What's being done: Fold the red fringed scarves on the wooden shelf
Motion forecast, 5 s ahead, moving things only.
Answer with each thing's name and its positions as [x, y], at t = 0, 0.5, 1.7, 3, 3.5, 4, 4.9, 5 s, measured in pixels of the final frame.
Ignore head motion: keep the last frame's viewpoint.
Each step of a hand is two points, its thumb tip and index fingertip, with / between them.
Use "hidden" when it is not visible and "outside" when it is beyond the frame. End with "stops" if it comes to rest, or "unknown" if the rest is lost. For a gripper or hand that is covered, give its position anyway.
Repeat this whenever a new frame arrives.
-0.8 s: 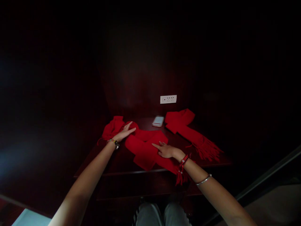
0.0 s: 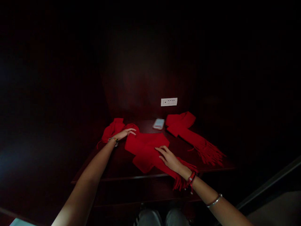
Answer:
red fringed scarf: [148, 151] [154, 155] [152, 148] [153, 149] [156, 152] [150, 154] [150, 150] [150, 149]
left hand: [131, 134]/[137, 131] [134, 139]/[136, 137] [127, 148]/[128, 137] [124, 146]/[125, 144] [125, 146]/[125, 145] [122, 147]/[123, 141] [134, 141]/[135, 140] [139, 140]/[141, 140]
right hand: [161, 156]/[155, 148] [168, 156]/[163, 148] [165, 147]/[157, 143] [127, 136]/[128, 133] [127, 135]/[126, 131] [128, 135]/[125, 131] [163, 150]/[161, 144] [162, 151]/[160, 144]

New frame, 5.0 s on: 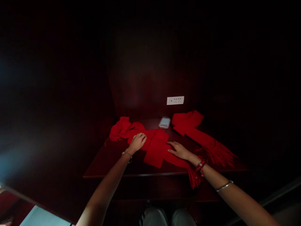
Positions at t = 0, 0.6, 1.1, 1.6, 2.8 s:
left hand: [146, 139]/[147, 138] [160, 132]/[158, 130] [157, 135]/[156, 130] [150, 148]/[150, 137] [151, 153]/[155, 150]
right hand: [169, 150]/[167, 143] [168, 150]/[167, 149] [172, 148]/[168, 141] [161, 161]/[158, 148] [162, 130]/[164, 130]

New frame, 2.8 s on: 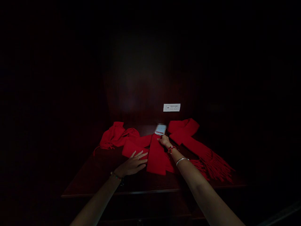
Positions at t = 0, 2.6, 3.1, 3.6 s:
red fringed scarf: [158, 156] [157, 158] [158, 152] [190, 115]
left hand: [145, 166]/[150, 162] [131, 151]/[125, 141] [136, 138]/[134, 133] [159, 97]/[158, 93]
right hand: [158, 139]/[160, 138] [162, 163]/[162, 146] [164, 158]/[164, 154] [198, 112]/[200, 108]

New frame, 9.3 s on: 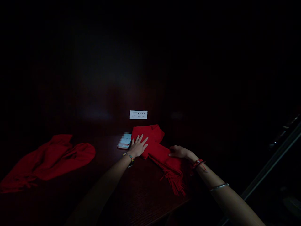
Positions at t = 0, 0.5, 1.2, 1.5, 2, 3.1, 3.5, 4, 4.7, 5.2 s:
red fringed scarf: [54, 158] [54, 158] [54, 158] [54, 158] [54, 158] [54, 158] [54, 158] [54, 158] [59, 159] [69, 166]
left hand: [147, 145]/[147, 138] [148, 146]/[148, 140] [148, 142]/[147, 136] [150, 143]/[149, 136] [148, 143]/[148, 133] [140, 134]/[136, 130] [118, 152]/[115, 143] [92, 180]/[90, 172] [70, 173]/[68, 166] [85, 171]/[89, 168]
right hand: [170, 156]/[169, 151] [176, 160]/[173, 151] [159, 131]/[160, 127] [157, 127]/[158, 127] [159, 124]/[159, 126] [154, 129]/[156, 124] [132, 147]/[132, 141] [112, 178]/[112, 172] [106, 170]/[110, 165] [98, 171]/[94, 167]

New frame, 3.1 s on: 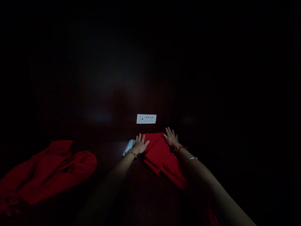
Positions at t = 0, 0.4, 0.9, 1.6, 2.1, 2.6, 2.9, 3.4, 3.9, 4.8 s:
red fringed scarf: [159, 153] [168, 172] stops
red fringed scarf: [51, 169] [51, 169] [51, 169] [55, 169] [65, 180] [89, 176] [95, 181] [99, 174] [104, 186] [92, 193]
left hand: [149, 141]/[144, 135] [124, 164]/[120, 153] [90, 204]/[89, 190] [64, 192]/[63, 182] [82, 192]/[88, 187] [54, 190]/[55, 179] [65, 190]/[72, 184] [33, 189]/[43, 184] [76, 195]/[83, 182] [61, 186]/[65, 176]
right hand: [164, 134]/[166, 129] [142, 159]/[141, 151] [117, 202]/[116, 192] [109, 189]/[113, 181] [98, 191]/[93, 185] [141, 159]/[140, 160] [111, 186]/[111, 173] [130, 165]/[130, 165] [120, 176]/[119, 168] [105, 206]/[106, 200]

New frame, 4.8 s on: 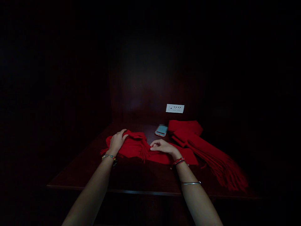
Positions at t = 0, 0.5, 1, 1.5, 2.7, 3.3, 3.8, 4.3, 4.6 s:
red fringed scarf: [137, 148] [140, 147] [140, 145] [142, 147] [158, 140] [157, 143] [162, 142] [167, 149] [154, 147]
left hand: [127, 135]/[127, 131] [133, 134]/[135, 135] [137, 136]/[138, 133] [137, 137]/[140, 133] [141, 120]/[142, 118] [149, 124]/[148, 121] [135, 113]/[137, 112] [159, 110]/[165, 106] [150, 119]/[153, 110]
right hand: [151, 147]/[150, 146] [146, 141]/[144, 142] [147, 138]/[145, 140] [148, 138]/[148, 140] [170, 119]/[173, 118] [174, 123]/[178, 122] [194, 126]/[196, 122] [162, 116]/[157, 115] [166, 107]/[163, 107]

